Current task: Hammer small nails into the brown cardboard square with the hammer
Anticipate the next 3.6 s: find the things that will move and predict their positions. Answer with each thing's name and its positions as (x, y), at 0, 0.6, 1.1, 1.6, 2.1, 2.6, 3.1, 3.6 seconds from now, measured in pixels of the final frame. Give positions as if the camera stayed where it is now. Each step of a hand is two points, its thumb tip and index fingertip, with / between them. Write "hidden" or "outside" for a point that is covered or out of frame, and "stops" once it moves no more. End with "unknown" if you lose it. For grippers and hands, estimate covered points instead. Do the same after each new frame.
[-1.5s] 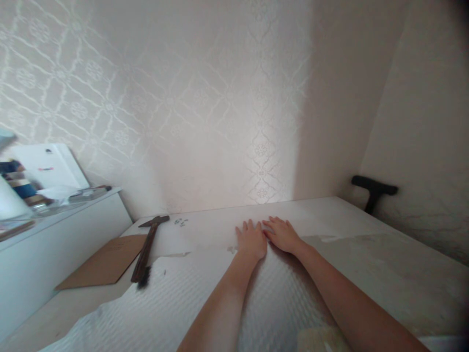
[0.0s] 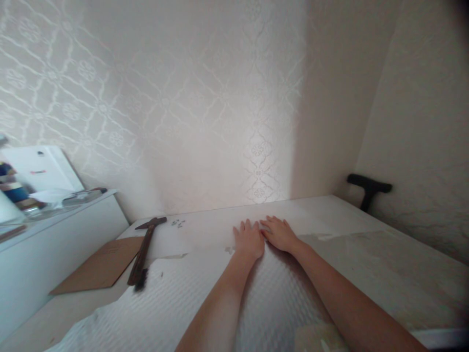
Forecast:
left hand: (260, 232)/(257, 223) (260, 232)/(257, 223) (260, 232)/(257, 223) (260, 232)/(257, 223) (260, 232)/(257, 223) (260, 232)/(257, 225) (250, 261)/(245, 248) (244, 264)/(241, 252)

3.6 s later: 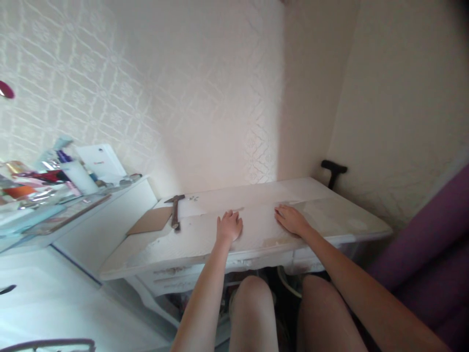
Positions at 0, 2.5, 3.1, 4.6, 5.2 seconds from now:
brown cardboard square: (152, 220) (152, 220) (150, 219) (243, 206) (248, 206)
left hand: (240, 219)/(238, 214) (190, 210)/(192, 207) (161, 225)/(159, 226) (247, 207)/(242, 206) (232, 208)/(230, 208)

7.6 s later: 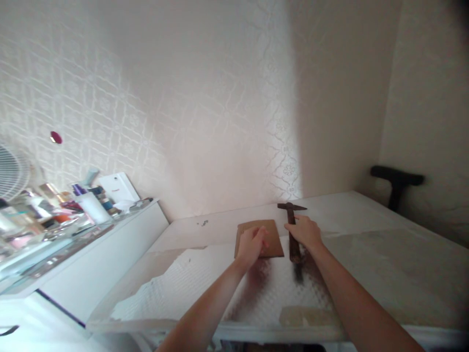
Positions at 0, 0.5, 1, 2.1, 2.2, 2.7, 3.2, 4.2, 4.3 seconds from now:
hammer with dark wooden handle: (293, 233) (302, 235) (314, 231) stops
left hand: (264, 228)/(269, 235) (235, 232)/(238, 237) (206, 233)/(207, 235) (197, 223)/(197, 224) (199, 220)/(200, 221) (239, 216)/(241, 216) (241, 222)/(243, 223) (245, 230)/(246, 228) (245, 230)/(246, 228)
right hand: (288, 225)/(289, 221) (296, 228)/(298, 224) (301, 223)/(301, 214) (270, 236)/(270, 227) (270, 236)/(269, 227) (270, 235)/(270, 226) (269, 227)/(271, 227) stops

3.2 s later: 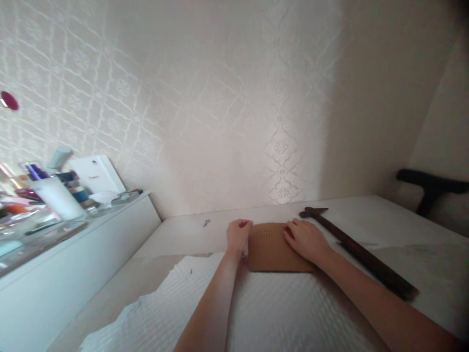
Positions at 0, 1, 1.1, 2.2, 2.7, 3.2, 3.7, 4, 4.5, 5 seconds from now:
hammer with dark wooden handle: (348, 243) (348, 243) (348, 243) (347, 233) (320, 227) (313, 228) stops
brown cardboard square: (279, 246) (279, 246) (279, 246) (279, 246) (280, 245) (291, 246) (291, 247) (291, 247) (291, 247) hidden
left hand: (252, 223)/(254, 225) (256, 234)/(257, 231) (256, 233)/(257, 231) (250, 233)/(248, 226) (267, 247)/(251, 229) (276, 248)/(259, 228) unknown
right hand: (286, 231)/(287, 231) (288, 235)/(284, 229) (288, 235)/(285, 230) (325, 219)/(322, 212) (302, 221)/(290, 213) (297, 226)/(281, 218) stops

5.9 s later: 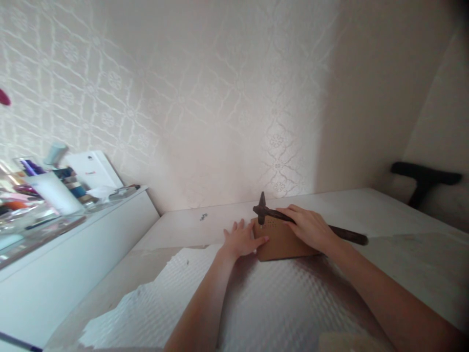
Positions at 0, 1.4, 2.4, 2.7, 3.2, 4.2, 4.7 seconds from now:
hammer with dark wooden handle: (306, 223) (287, 214) (294, 218) stops
brown cardboard square: hidden (282, 237) hidden hidden hidden hidden (275, 221)
right hand: (289, 220)/(276, 211) (282, 218)/(282, 214) (287, 218)/(287, 212) (287, 218)/(283, 209) stops

